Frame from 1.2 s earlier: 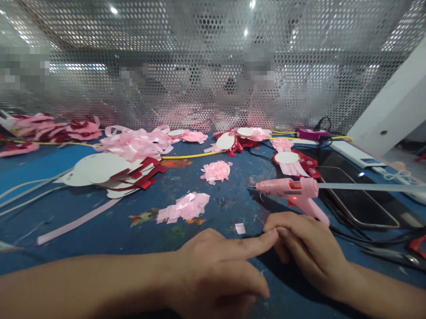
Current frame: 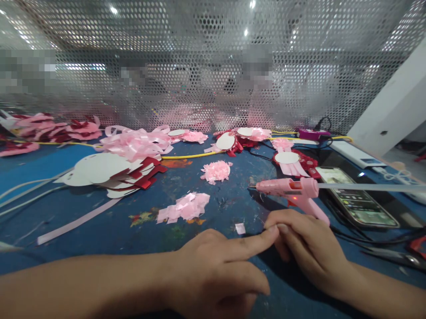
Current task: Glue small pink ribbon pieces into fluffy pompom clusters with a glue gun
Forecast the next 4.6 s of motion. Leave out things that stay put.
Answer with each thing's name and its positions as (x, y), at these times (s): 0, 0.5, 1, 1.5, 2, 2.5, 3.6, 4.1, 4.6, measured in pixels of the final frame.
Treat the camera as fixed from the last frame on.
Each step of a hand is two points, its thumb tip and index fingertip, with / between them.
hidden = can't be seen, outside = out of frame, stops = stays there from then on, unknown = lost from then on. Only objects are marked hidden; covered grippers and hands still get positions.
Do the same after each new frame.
left hand: (250, 290)/(266, 296) (246, 292)/(265, 296) (247, 264)/(264, 272) (248, 253)/(270, 264) (247, 253)/(270, 261) (245, 254)/(262, 259) (235, 243)/(243, 250) (226, 234)/(239, 237) (247, 248)/(259, 243)
right hand: (276, 228)/(265, 234) (276, 226)/(268, 236) (275, 224)/(263, 230) (276, 224)/(265, 229) (277, 228)/(268, 234) (278, 231)/(268, 239) (254, 244)/(246, 239) (255, 251)/(247, 249) (263, 246)/(254, 243)

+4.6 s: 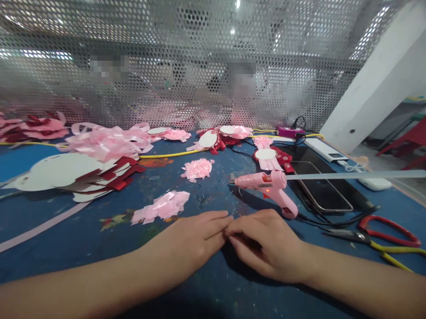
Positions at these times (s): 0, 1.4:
left hand: (222, 243)/(236, 238) (225, 228)/(225, 229)

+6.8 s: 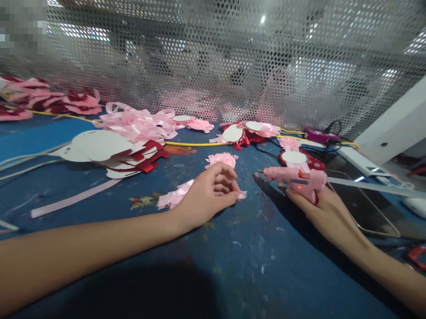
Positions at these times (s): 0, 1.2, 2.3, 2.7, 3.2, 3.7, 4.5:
small pink ribbon piece: (242, 195) (247, 210) (249, 209) (248, 213) stops
left hand: (244, 195)/(234, 181) (249, 211)/(239, 188) (246, 211)/(244, 196) (244, 214)/(247, 200) (244, 216)/(248, 203) stops

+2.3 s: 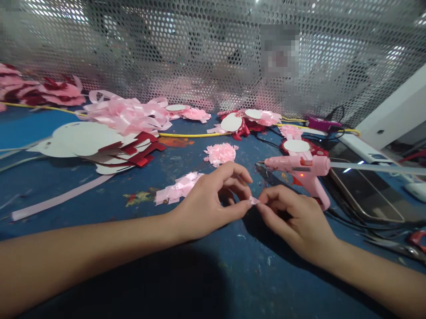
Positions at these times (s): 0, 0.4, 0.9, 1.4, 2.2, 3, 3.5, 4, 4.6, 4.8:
small pink ribbon piece: (254, 201) (253, 205) (252, 207) (253, 206) (252, 208) (253, 207) (252, 210) (253, 215) (252, 213) (252, 207)
left hand: (251, 204)/(249, 187) (248, 206)/(252, 192) (248, 209)/(252, 195) (248, 206)/(253, 196) (246, 208)/(254, 196) (246, 209)/(254, 196) (246, 210)/(256, 201) (246, 215)/(256, 207) (246, 213)/(256, 206) (244, 206)/(254, 200)
right hand: (259, 207)/(259, 210) (258, 210)/(258, 213) (256, 212)/(257, 212) (257, 211)/(259, 214) (255, 211)/(256, 212) (257, 210)/(258, 212) (256, 213)/(256, 214) stops

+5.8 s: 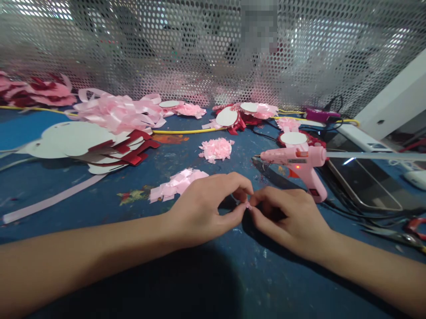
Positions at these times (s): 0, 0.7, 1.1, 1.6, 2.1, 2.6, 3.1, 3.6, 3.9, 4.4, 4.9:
small pink ribbon piece: (248, 205) (248, 205) (248, 206) (248, 209) (255, 196) (240, 201) hidden hidden hidden hidden hidden
left hand: (241, 204)/(250, 199) (240, 204)/(250, 199) (242, 205)/(251, 200) (242, 207)/(249, 200) (251, 214)/(266, 188) (253, 212)/(262, 186) (247, 199)/(258, 188) (247, 194)/(255, 182) (243, 186)/(248, 177) (207, 120)/(227, 123) (182, 113)/(213, 110)
right hand: (250, 208)/(251, 209) (251, 209)/(251, 208) (251, 208)/(252, 211) (252, 211)/(253, 213) (256, 203)/(263, 206) (251, 214)/(249, 210) (250, 222)/(238, 201) (253, 216)/(236, 190) (256, 209)/(243, 177) (253, 210)/(245, 192) (251, 213)/(243, 199)

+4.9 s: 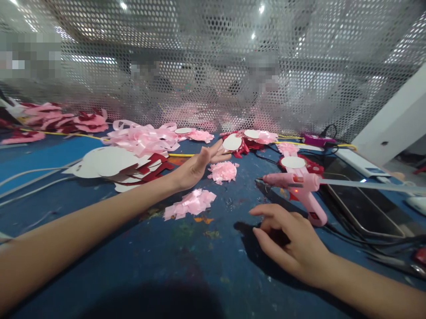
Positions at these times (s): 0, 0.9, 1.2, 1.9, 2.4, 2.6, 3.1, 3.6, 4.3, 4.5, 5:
left hand: (202, 146)/(224, 140) (224, 160)/(228, 154) (246, 190)/(251, 196) (248, 204)/(253, 220) (247, 204)/(255, 219) (250, 206)/(257, 218) (247, 205)/(253, 218) (247, 204)/(254, 218) (247, 203)/(256, 213) (248, 203)/(252, 219) (247, 204)/(257, 215)
right hand: (257, 232)/(250, 218) (257, 233)/(247, 220) (261, 227)/(245, 197) (286, 253)/(247, 216) (290, 254)/(248, 210) (289, 254)/(249, 210) (289, 256)/(249, 209) (289, 256)/(250, 209) (286, 253)/(251, 205) (286, 254)/(249, 207) (287, 254)/(249, 208)

